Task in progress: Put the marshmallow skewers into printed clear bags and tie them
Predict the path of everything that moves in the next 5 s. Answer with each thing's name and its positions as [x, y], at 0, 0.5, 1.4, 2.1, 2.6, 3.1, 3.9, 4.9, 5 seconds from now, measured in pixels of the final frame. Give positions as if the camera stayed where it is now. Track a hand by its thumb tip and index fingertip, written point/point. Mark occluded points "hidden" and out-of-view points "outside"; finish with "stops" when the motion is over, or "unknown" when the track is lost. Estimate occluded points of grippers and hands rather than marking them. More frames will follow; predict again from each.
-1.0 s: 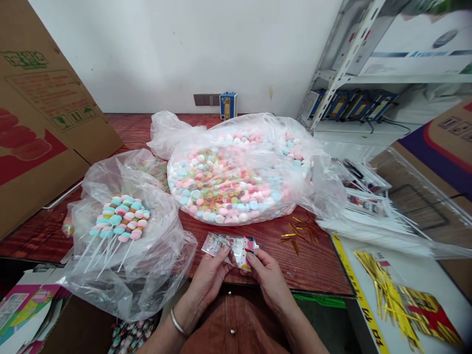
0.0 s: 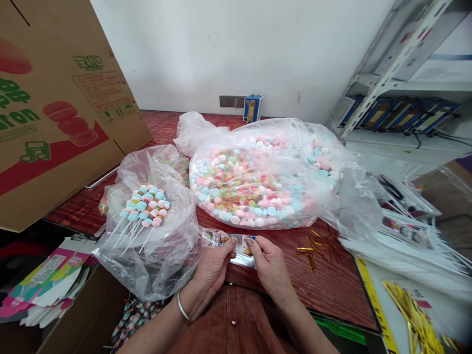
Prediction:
printed clear bag: [230, 242] [220, 244] [224, 247] [72, 276] [153, 233] [190, 226] [209, 226] [219, 223] [219, 224]
pastel marshmallow skewer with red and green jellies: hidden hidden hidden [142, 205] [201, 225] [237, 236] hidden [268, 246] [267, 247]
left hand: [236, 238]/[227, 241] [221, 236]/[219, 243] [232, 242]/[229, 244] [73, 267]/[81, 278] [147, 227]/[151, 235] [191, 219]/[191, 227] [216, 220]/[212, 226] [222, 218]/[220, 223] [221, 219]/[220, 224]
right hand: [247, 240]/[252, 259] [238, 240]/[241, 251] [242, 257]/[234, 252] [121, 220]/[127, 220] [227, 246]/[215, 233] [275, 261]/[258, 244] unknown

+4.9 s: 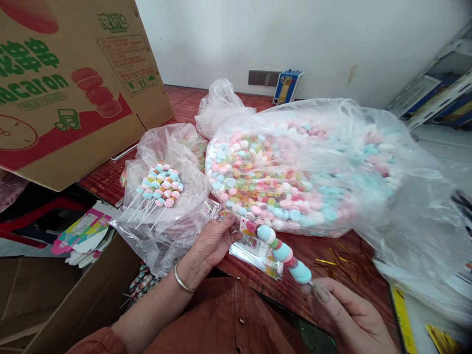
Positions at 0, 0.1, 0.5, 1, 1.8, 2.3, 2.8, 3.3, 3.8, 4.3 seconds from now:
printed clear bag: [231, 217] [231, 219] [233, 221] [232, 220] [238, 219] [249, 219] [252, 225] [253, 225] [250, 222] [256, 237]
pastel marshmallow skewer with red and green jellies: [283, 254] [283, 254] [281, 252] [277, 251] [277, 254] [273, 257] [266, 254] [262, 247] [260, 240] [257, 239]
left hand: [235, 214]/[232, 218] [234, 214]/[232, 218] [232, 216]/[230, 221] [235, 216]/[232, 220] [253, 216]/[249, 221] [265, 218]/[266, 223] [264, 218]/[271, 232] [259, 215]/[266, 229] [262, 216]/[268, 232] [250, 209]/[255, 207]
right hand: [313, 292]/[299, 291] [313, 290]/[301, 295] [310, 284]/[313, 311] [302, 296]/[290, 289] [304, 295]/[295, 303] [303, 300]/[288, 316] [280, 296]/[277, 304] [273, 281]/[266, 294] [271, 267]/[260, 283] [277, 267]/[264, 278]

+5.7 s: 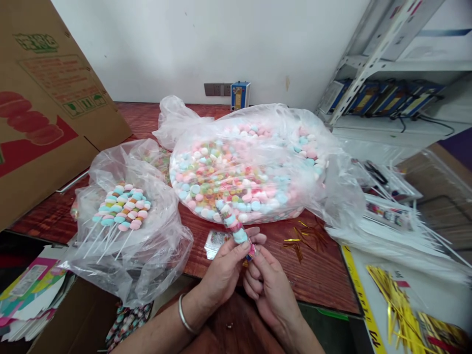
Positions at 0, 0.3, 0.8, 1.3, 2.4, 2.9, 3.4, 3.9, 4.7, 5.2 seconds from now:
printed clear bag: [235, 227] [241, 233] [245, 225] [253, 226] [277, 237] [274, 222] [277, 226] [264, 221] [279, 299] [180, 249]
pastel marshmallow skewer with red and green jellies: [235, 227] [241, 233] [246, 228] [252, 228] [277, 237] [273, 222] [276, 227] [263, 223] [279, 299] [180, 249]
left hand: [250, 241]/[260, 234] [254, 247]/[262, 235] [254, 250]/[261, 247] [257, 244]/[256, 242] [257, 246]/[262, 246] [265, 236]/[262, 236] [258, 244]/[265, 239] [260, 236]/[265, 241] [258, 262]/[286, 271] [181, 263]/[193, 238]
right hand: [253, 247]/[250, 257] [256, 249]/[251, 255] [258, 254]/[253, 261] [312, 253]/[304, 248] [266, 246]/[264, 260] [267, 242]/[264, 247] [266, 244]/[264, 251] [261, 241]/[259, 246] [274, 267]/[280, 281] [227, 272]/[219, 272]

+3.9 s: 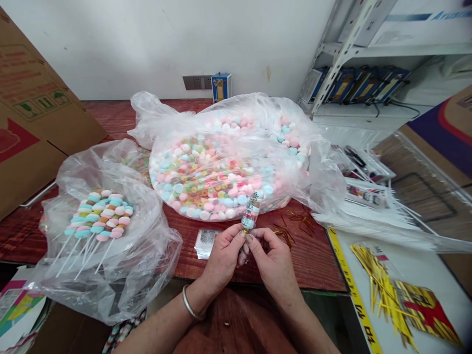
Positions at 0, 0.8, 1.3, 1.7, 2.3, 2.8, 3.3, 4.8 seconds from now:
printed clear bag: [251, 214] [269, 291] [161, 254] hidden hidden hidden hidden hidden
pastel marshmallow skewer with red and green jellies: [250, 216] [269, 291] [161, 254] hidden hidden hidden hidden hidden
left hand: [248, 230]/[253, 235] [246, 257]/[274, 263] [162, 270]/[176, 241] unknown
right hand: [248, 235]/[247, 240] [263, 260]/[269, 274] [215, 272]/[207, 272] [240, 238]/[237, 239] [243, 245]/[245, 228] [239, 242]/[243, 256] [242, 247]/[242, 242] [159, 255]/[146, 243]

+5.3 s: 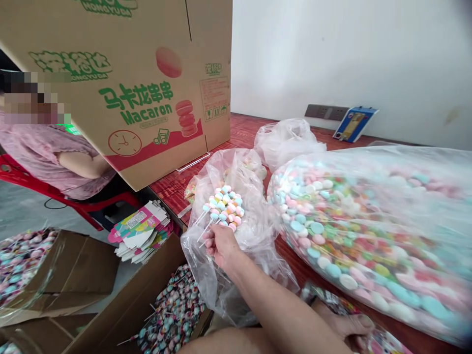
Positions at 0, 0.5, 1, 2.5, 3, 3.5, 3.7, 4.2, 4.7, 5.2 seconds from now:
printed clear bag: hidden hidden [383, 330] [397, 340] [380, 318] [381, 308] [368, 296] [376, 289] [386, 298] [376, 290]
pastel marshmallow skewer with orange jellies: [223, 207] [393, 272] outside outside outside outside [381, 350] [391, 344] [399, 337] [401, 344]
right hand: [214, 219]/[209, 234] outside/[401, 344] outside outside outside outside outside outside outside outside

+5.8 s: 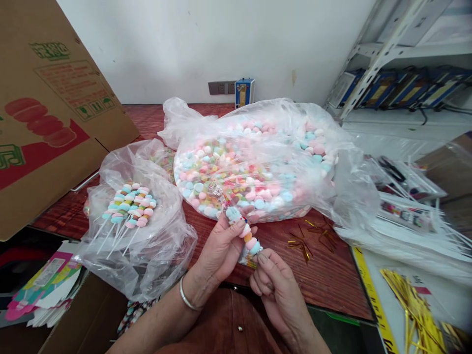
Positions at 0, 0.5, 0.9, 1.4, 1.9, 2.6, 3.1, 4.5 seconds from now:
printed clear bag: [228, 207] [231, 207] [236, 209] [242, 214] [250, 220] [247, 217] [259, 227] [264, 234]
pastel marshmallow skewer with orange jellies: [243, 231] [247, 235] [250, 230] [242, 217] [249, 218] [247, 217] [259, 228] [264, 235]
left hand: [246, 219]/[243, 208] [232, 204]/[245, 208] [238, 203]/[249, 209] [246, 204]/[246, 199] [260, 225]/[270, 228] [259, 233]/[272, 234] [266, 249]/[273, 245] [249, 241]/[253, 245]
right hand: [260, 252]/[262, 267] [258, 261]/[252, 275] [264, 259]/[259, 262] [261, 255]/[255, 260] [265, 250]/[257, 253] [263, 249]/[253, 250] [263, 251]/[262, 267] [310, 230]/[304, 233]

